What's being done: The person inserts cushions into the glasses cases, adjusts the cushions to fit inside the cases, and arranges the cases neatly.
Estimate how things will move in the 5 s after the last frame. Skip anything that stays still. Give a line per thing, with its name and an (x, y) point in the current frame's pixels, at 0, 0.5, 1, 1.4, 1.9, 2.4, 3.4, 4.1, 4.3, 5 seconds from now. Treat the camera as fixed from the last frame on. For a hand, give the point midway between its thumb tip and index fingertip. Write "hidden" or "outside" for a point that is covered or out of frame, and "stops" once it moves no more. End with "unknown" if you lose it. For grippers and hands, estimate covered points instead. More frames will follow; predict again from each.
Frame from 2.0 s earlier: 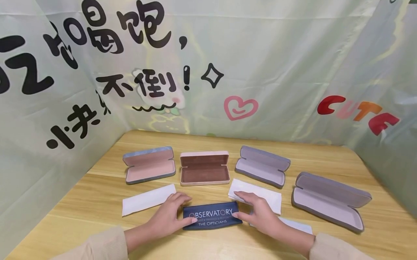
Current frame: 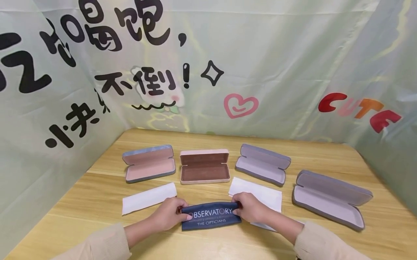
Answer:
navy printed cloth: (211, 216) (206, 206) (196, 196) (184, 192) (168, 184) (155, 177) (148, 171) stops
left hand: (194, 217) (189, 207) (177, 196) (164, 192) (148, 188) (136, 181) (130, 173) (127, 176) stops
right hand: (236, 214) (234, 203) (228, 199) (214, 193) (197, 182) (183, 174) (173, 167) (172, 172) (172, 174) (175, 168)

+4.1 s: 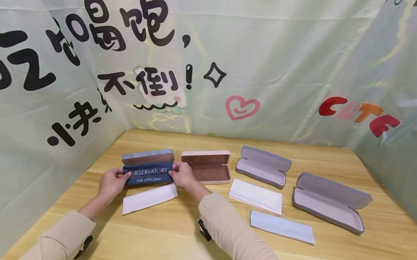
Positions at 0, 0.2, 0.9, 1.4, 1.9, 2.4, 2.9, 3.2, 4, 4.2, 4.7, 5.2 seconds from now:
blue glasses case: (149, 164) (149, 164) (149, 164) (149, 164) (149, 164) (149, 164) (152, 168) (150, 169) (146, 170) (145, 170) stops
right hand: (174, 173) (174, 174) (176, 169) (176, 170) (177, 169) (174, 170) (178, 168) (176, 165) (170, 158) (168, 155) (165, 157) (165, 160)

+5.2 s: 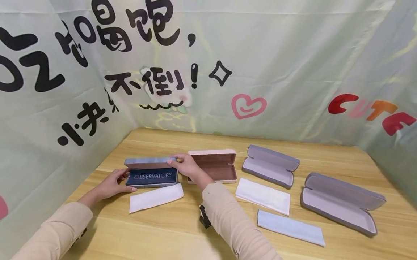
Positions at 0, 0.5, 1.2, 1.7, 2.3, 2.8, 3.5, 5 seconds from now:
left hand: (136, 180) (136, 180) (136, 183) (136, 181) (136, 181) (133, 183) (133, 195) (141, 204)
right hand: (171, 159) (171, 166) (171, 168) (170, 175) (171, 175) (180, 178) (180, 188) (187, 200)

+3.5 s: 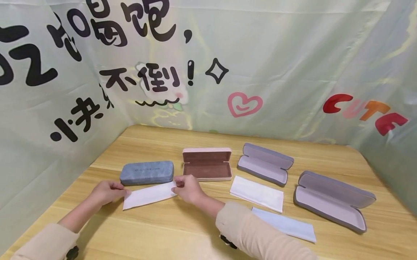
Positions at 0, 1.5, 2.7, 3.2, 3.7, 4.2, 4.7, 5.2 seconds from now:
pale pinkish-white folded cloth: (150, 195) (151, 200) (174, 188) (186, 180) (197, 174) (205, 170) stops
left hand: (128, 192) (136, 201) (156, 190) (169, 181) (179, 175) (187, 171) (191, 170) (190, 170)
right hand: (175, 186) (182, 197) (198, 186) (211, 178) (222, 173) (229, 169) stops

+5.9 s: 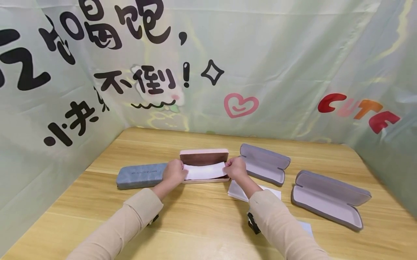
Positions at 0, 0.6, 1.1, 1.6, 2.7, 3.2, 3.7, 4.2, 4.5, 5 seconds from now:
pale pinkish-white folded cloth: (205, 171) (204, 172) (205, 173) (194, 196) stops
pink glasses case: (205, 165) (205, 165) (205, 165) (204, 166) (205, 166) (203, 168) (202, 173) (200, 177) (198, 180) (196, 185)
left hand: (186, 172) (188, 174) (187, 170) (195, 174) (194, 176) (192, 180) (190, 186) (187, 191) (185, 194) (181, 198)
right hand: (228, 171) (230, 171) (231, 169) (231, 165) (230, 164) (229, 166) (229, 171) (228, 175) (228, 178) (227, 184)

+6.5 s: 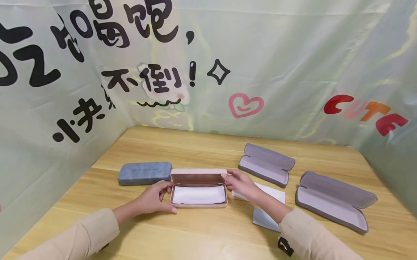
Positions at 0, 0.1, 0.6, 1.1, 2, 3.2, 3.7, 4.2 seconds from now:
right hand: (227, 174) (225, 173) (222, 170) (219, 173) (216, 175) (216, 185) (216, 188) (216, 189)

